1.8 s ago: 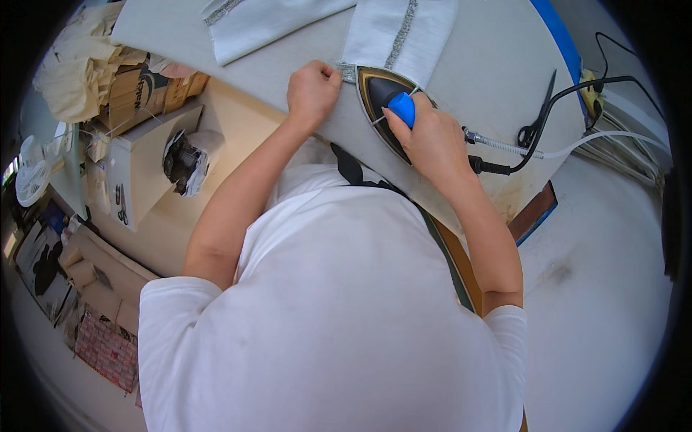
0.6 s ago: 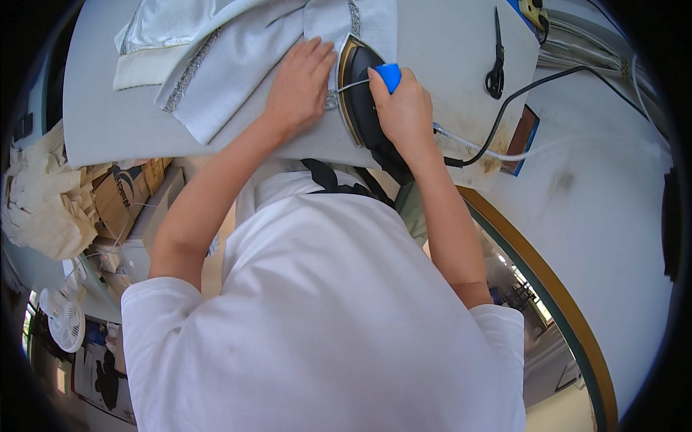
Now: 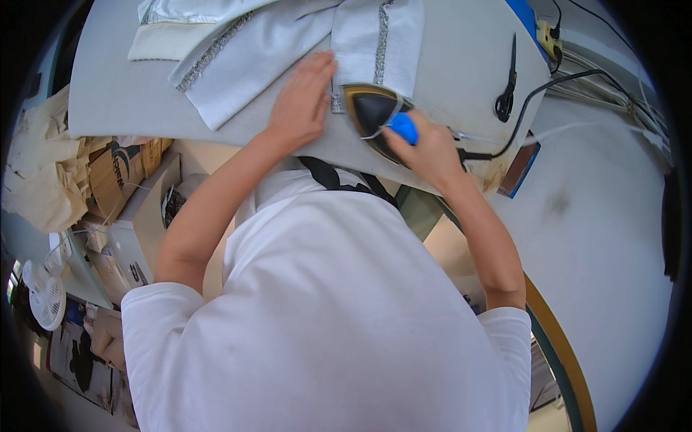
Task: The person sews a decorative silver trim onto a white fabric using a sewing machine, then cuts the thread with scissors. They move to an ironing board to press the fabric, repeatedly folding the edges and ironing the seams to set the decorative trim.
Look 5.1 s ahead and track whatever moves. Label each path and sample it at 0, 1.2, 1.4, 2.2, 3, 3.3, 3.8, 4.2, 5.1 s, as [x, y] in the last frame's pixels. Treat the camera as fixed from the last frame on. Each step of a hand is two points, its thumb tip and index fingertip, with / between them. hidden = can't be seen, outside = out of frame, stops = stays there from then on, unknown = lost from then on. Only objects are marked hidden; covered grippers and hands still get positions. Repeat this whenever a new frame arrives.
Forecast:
black steam iron with blue handle: [385, 122] [494, 178] stops
white jacket with silver trim: [297, 35] [316, 28] [305, 12] [324, 15] [308, 39] [308, 35] [204, 25] [307, 25] [324, 40]
left hand: [325, 95]/[336, 64] [344, 76]/[344, 65] [369, 48]/[364, 36] [412, 53]/[415, 44] [352, 122]/[347, 113] [340, 112]/[341, 87] outside [332, 95]/[339, 65] [345, 117]/[354, 98]
right hand: [382, 129]/[405, 126] [390, 111]/[402, 85] [385, 73]/[391, 66] [402, 103]/[396, 85] [367, 118]/[369, 97] [416, 101]/[418, 76] [499, 46]/[496, 13] [401, 104]/[397, 79] [414, 121]/[418, 112]

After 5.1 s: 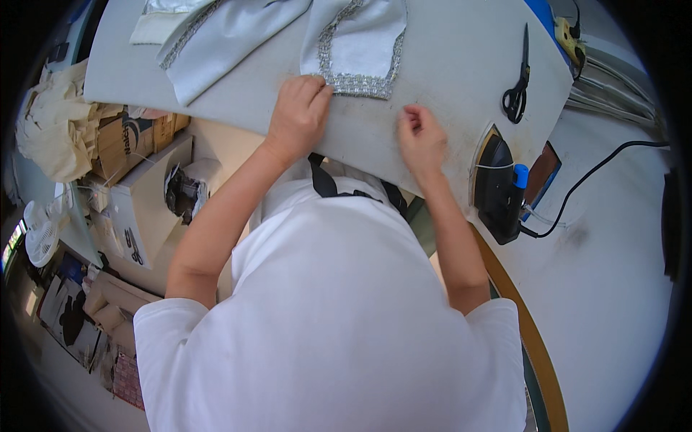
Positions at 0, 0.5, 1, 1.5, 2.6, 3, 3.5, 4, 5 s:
black steam iron with blue handle: [498, 186] [498, 186] [498, 186] [498, 186] [467, 170] [406, 136] [378, 118] [327, 106] [437, 162]
white jacket with silver trim: [297, 19] [296, 22] [294, 19] [288, 21] [293, 20] [283, 23] [287, 21] [285, 16] [285, 16]
left hand: [321, 98]/[328, 77] [326, 96]/[330, 82] [329, 97]/[331, 86] [328, 100]/[334, 83] [344, 105]/[360, 85] [325, 97]/[335, 76] [313, 88]/[299, 74] [280, 84]/[277, 70] [322, 101]/[310, 62]
right hand: [404, 110]/[410, 102] [382, 98]/[392, 107] [395, 106]/[394, 106] [403, 104]/[400, 103] [471, 148]/[478, 151] [403, 112]/[421, 111] [381, 108]/[402, 102] [327, 115]/[347, 104] [432, 127]/[449, 131]

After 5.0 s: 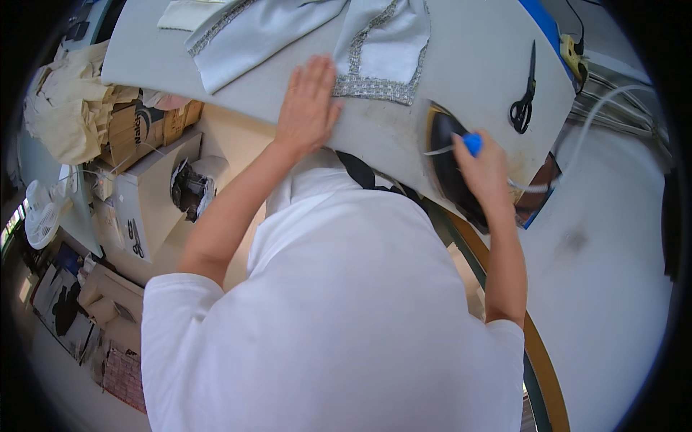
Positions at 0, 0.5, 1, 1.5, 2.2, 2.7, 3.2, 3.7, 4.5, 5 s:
black steam iron with blue handle: [454, 162] [503, 200] [506, 197] [506, 197] [506, 197] [506, 197] [506, 197] [506, 197] [506, 197] [482, 200]
white jacket with silver trim: [319, 19] [319, 19] outside outside [376, 31] [374, 58] [372, 64] [375, 59] [373, 53] [374, 53]
left hand: [343, 102]/[335, 64] [395, 125]/[409, 83] [233, 21]/[220, 4] [351, 60]/[351, 76] [372, 58]/[339, 61] [343, 78]/[332, 59] [337, 112]/[352, 96] [353, 91]/[342, 88] [360, 106]/[378, 89] [360, 103]/[385, 91]
right hand: [445, 132]/[460, 137] [512, 180]/[516, 189] [394, 20]/[423, 17] outside [423, 26]/[434, 24] [393, 115]/[393, 100] [397, 121]/[398, 110] [392, 99]/[397, 100] [440, 112]/[451, 106] [489, 179]/[494, 177]

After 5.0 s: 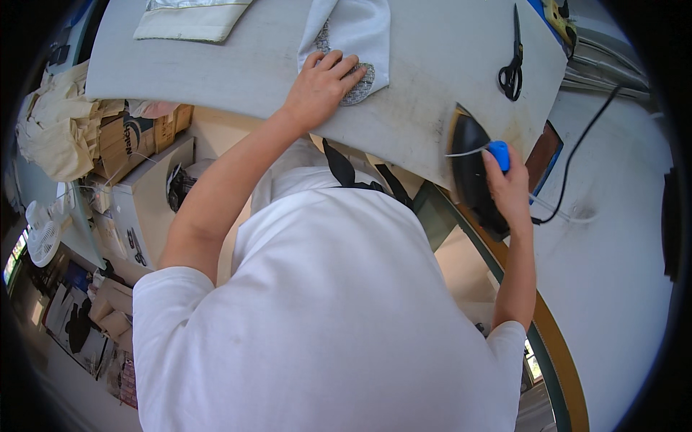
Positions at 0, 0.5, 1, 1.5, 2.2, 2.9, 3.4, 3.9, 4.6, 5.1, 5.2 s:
black steam iron with blue handle: [477, 171] [377, 114] [371, 109] [352, 94] [508, 172] [521, 169] stops
white jacket with silver trim: [346, 32] [348, 30] [342, 30] [344, 21] [343, 22] outside outside outside [345, 11] [330, 3] [330, 3]
left hand: [338, 85]/[363, 69] [322, 79]/[317, 64] [312, 80]/[307, 79] [303, 84]/[303, 74] [326, 89]/[328, 84] [335, 84]/[334, 81] [309, 9]/[339, 4] [335, 98]/[324, 97] [319, 107]/[311, 110] [288, 77]/[282, 79] [280, 24]/[278, 31]
right hand: [485, 151]/[491, 150] [378, 96]/[401, 95] [374, 96]/[392, 91] [350, 95]/[373, 87] [516, 144]/[518, 158] [365, 46]/[355, 27] [388, 63]/[392, 55] [380, 63]/[367, 62] [403, 91]/[399, 83] [417, 69]/[418, 75] [404, 15]/[401, 24]

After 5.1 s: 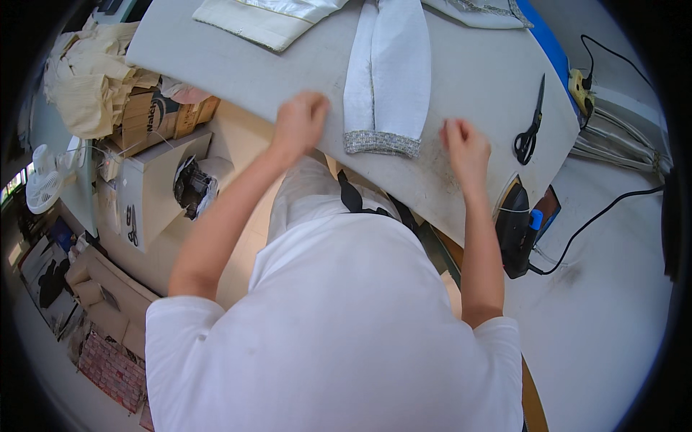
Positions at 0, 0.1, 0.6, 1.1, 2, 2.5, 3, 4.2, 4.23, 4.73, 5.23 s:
white jacket with silver trim: [384, 43] [384, 43] [385, 39] [392, 39] [386, 50] [394, 57] [394, 65] stops
left hand: [329, 103]/[323, 103] [334, 51]/[329, 56] [368, 20]/[356, 25] [386, 50]/[391, 32] [363, 13]/[361, 9] [370, 124]/[387, 114] [366, 121]/[388, 117] [366, 125]/[396, 134] [366, 125]/[396, 134] [370, 126]/[399, 135] [368, 119]/[390, 112]
right hand: [446, 123]/[445, 128] [446, 71]/[441, 77] [442, 37]/[449, 43] [417, 43]/[421, 29] [444, 20]/[451, 22] [493, 183]/[500, 179] [434, 165]/[439, 153] [407, 154]/[407, 150] [407, 154]/[406, 150] [406, 154]/[406, 149] [403, 131]/[406, 126]

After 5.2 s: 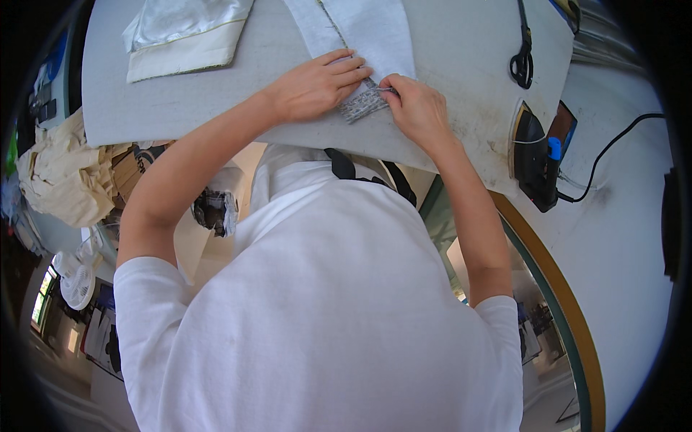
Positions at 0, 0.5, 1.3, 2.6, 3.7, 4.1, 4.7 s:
black steam iron with blue handle: [535, 158] [535, 158] [535, 158] [418, 146] [343, 21] [343, 14] [396, 36]
white jacket with silver trim: [346, 30] [347, 29] [358, 39] [349, 19] [237, 7] outside outside
left hand: [343, 96]/[363, 80] [349, 116]/[369, 99] [372, 114]/[383, 101] [359, 86]/[380, 68] outside [294, 33]/[301, 21] [316, 78]/[317, 68]
right hand: [386, 93]/[386, 87] [428, 87]/[430, 82] [426, 87]/[430, 81] [416, 125]/[435, 124] outside outside outside

